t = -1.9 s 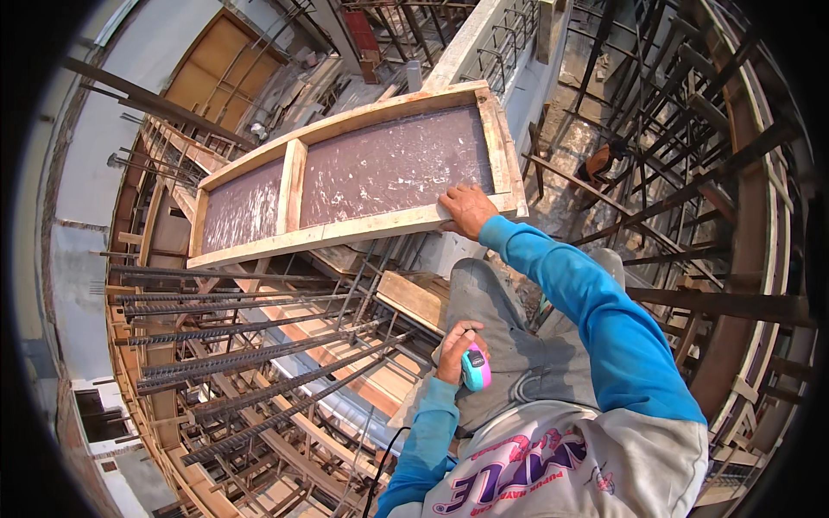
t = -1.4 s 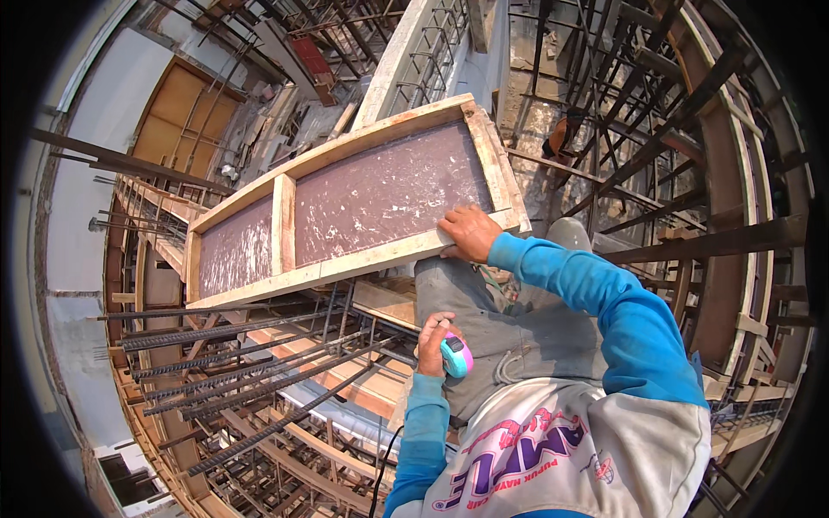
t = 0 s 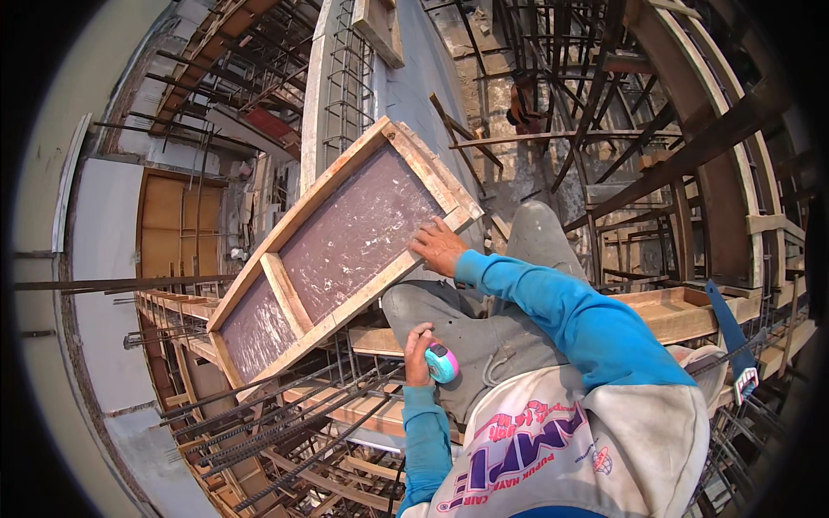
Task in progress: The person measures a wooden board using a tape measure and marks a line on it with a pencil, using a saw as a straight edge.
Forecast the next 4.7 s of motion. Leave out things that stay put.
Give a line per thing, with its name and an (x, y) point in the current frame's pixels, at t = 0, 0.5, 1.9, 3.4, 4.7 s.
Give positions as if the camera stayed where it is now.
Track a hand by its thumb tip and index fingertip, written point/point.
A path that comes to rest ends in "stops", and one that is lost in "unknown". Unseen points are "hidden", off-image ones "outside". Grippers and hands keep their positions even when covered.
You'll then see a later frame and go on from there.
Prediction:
wooden framed plywood board: (330, 253) (328, 257) (328, 257) (328, 257) (327, 269)
pink and teal tape measure: (442, 364) (454, 330) (472, 344) (465, 356) (402, 350)
left hand: (426, 334)/(431, 326) (437, 297)/(438, 288) (457, 306)/(463, 295) (466, 316)/(475, 323) (372, 355)/(383, 344)
right hand: (426, 265)/(413, 245) (468, 284)/(465, 284) (465, 318)/(465, 319) (486, 248)/(488, 251) (420, 267)/(423, 238)

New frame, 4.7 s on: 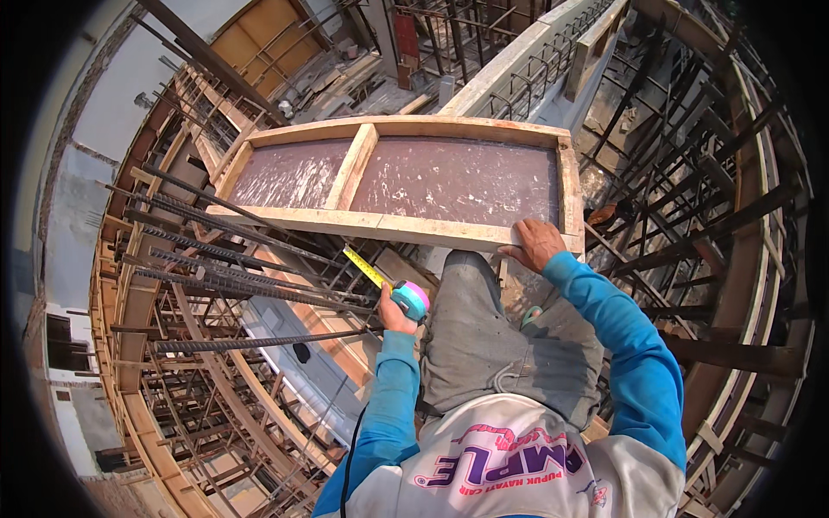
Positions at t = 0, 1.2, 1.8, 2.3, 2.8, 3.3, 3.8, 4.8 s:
wooden framed plywood board: (395, 181) (414, 208) (425, 225) (471, 176) (506, 161) (531, 172) (520, 172) (484, 210)
pink and teal tape measure: (411, 300) (405, 276) (411, 295) (411, 213) (451, 220) (494, 241) (504, 261) (526, 319)
left hand: (384, 283)/(399, 281) (380, 254)/(399, 242) (385, 267)/(405, 249) (380, 181)/(395, 177) (424, 200)/(438, 196) (467, 222)/(480, 219) (497, 237)/(506, 235) (525, 296)/(535, 299)
right hand: (505, 253)/(523, 234) (539, 316)/(567, 295) (570, 358)/(605, 336) (629, 229)/(637, 261) (680, 184)/(687, 204) (675, 180)/(671, 198) (599, 172)/(631, 130) (639, 363)/(678, 257)

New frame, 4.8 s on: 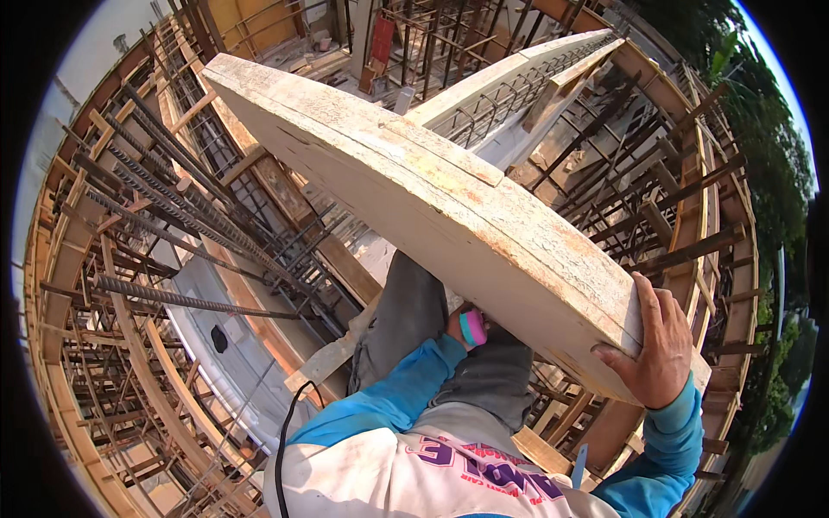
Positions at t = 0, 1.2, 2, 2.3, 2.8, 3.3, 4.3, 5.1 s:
wooden framed plywood board: (447, 220) (456, 261) (440, 240) (445, 245) (447, 243) (451, 246) (401, 248) (414, 247)
pink and teal tape measure: (473, 328) (425, 355) (432, 344) (426, 347) (356, 339) (357, 250) (351, 328) (432, 329)
left hand: (474, 306)/(482, 310) (456, 349)/(456, 324) (441, 330)/(446, 326) (438, 328)/(444, 336) (357, 300)/(369, 313) (349, 226)/(359, 230) (341, 290)/(355, 296) (427, 285)/(440, 299)
right hand: (606, 357)/(645, 275) (586, 259)/(592, 269) (590, 311)/(612, 306) (576, 351)/(589, 364) (589, 357)/(591, 370) (603, 356)/(603, 371) (593, 330)/(594, 339) (605, 331)/(613, 327)

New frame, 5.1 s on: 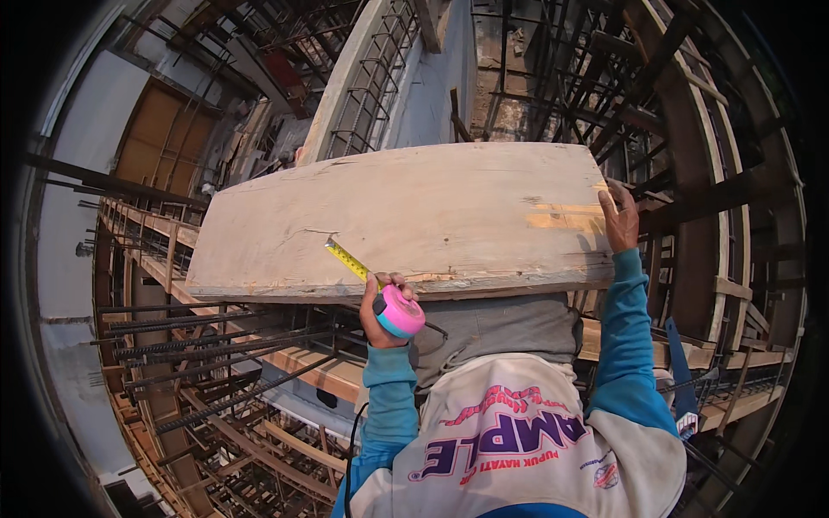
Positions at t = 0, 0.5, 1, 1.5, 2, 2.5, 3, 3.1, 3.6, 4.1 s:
pink and teal tape measure: (399, 312) (495, 311) (499, 311) (559, 326) (596, 257) (448, 195) (436, 179) (438, 176) (456, 171) (619, 176)
left hand: (369, 277)/(387, 282) (471, 267)/(488, 270) (474, 270)/(493, 274) (350, 201)/(374, 198) (311, 184)/(321, 187) (337, 201)/(333, 198) (340, 202)/(336, 199) (341, 201)/(337, 198) (342, 197)/(338, 195) (332, 204)/(329, 200)
right hand: (602, 193)/(613, 181) (490, 270)/(473, 263) (490, 277)/(473, 269) (539, 301)/(531, 306) (577, 227)/(580, 235) (425, 175)/(430, 183) (413, 162)/(418, 167) (415, 158)/(419, 163) (434, 155)/(437, 159) (608, 154)/(612, 156)

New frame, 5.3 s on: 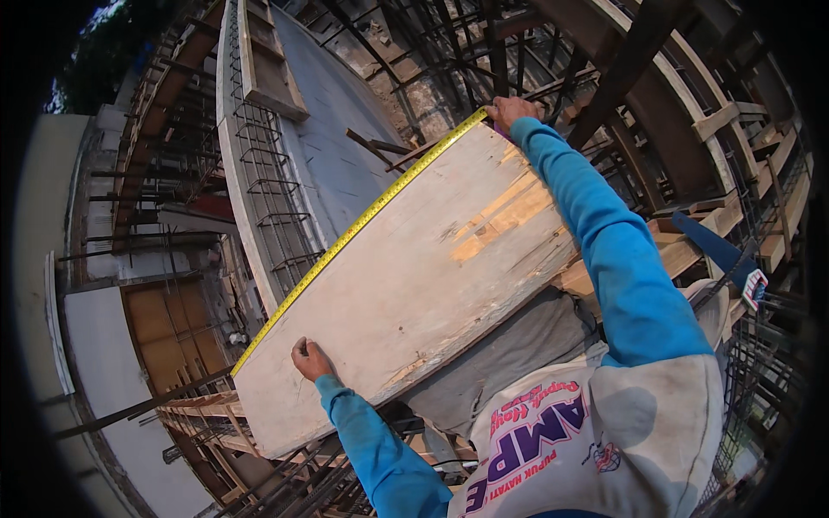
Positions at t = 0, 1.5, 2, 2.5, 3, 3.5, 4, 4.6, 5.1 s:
pink and teal tape measure: (503, 127) (505, 126) (503, 122) (546, 133) (606, 185) (604, 210) (618, 210) (613, 218) (612, 211)
right hand: (488, 109)/(500, 106) (493, 113)/(502, 107) (492, 108)/(500, 102) (518, 112)/(525, 103) (575, 152)/(585, 153) (584, 151)/(595, 151) (597, 142)/(613, 140) (595, 151)/(609, 149) (597, 152)/(609, 150)

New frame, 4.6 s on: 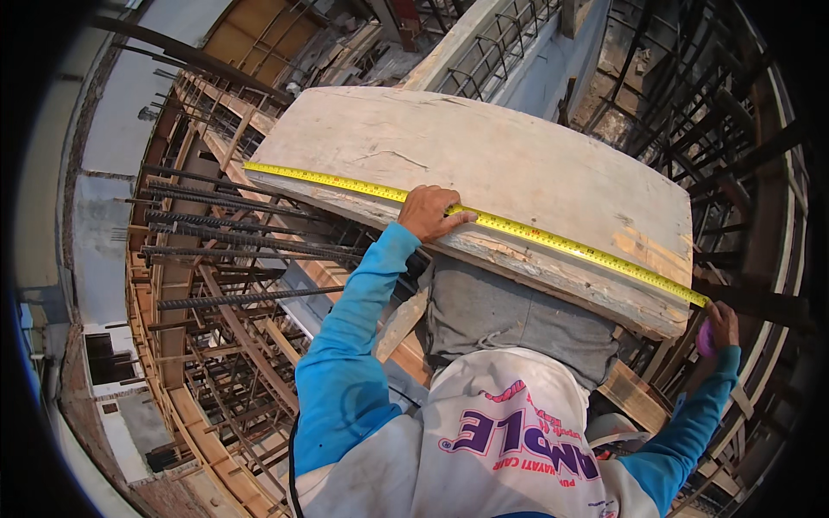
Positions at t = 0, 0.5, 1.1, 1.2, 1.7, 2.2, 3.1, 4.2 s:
pink and teal tape measure: (707, 338) (710, 335) (709, 339) (708, 345) (689, 349) (681, 348) (678, 342) (683, 331)
left hand: (475, 218)/(454, 209) (473, 218)/(450, 210) (481, 221)/(467, 215) (498, 227)/(487, 220) (639, 321)/(663, 298) (636, 329)/(675, 312) stops
right hand: (714, 303)/(716, 314) (716, 305)/(716, 314) (703, 307)/(705, 309) (702, 311)/(702, 315) (694, 320)/(696, 320) (690, 319)/(691, 320) (686, 319)/(689, 321) (612, 457)/(607, 458)

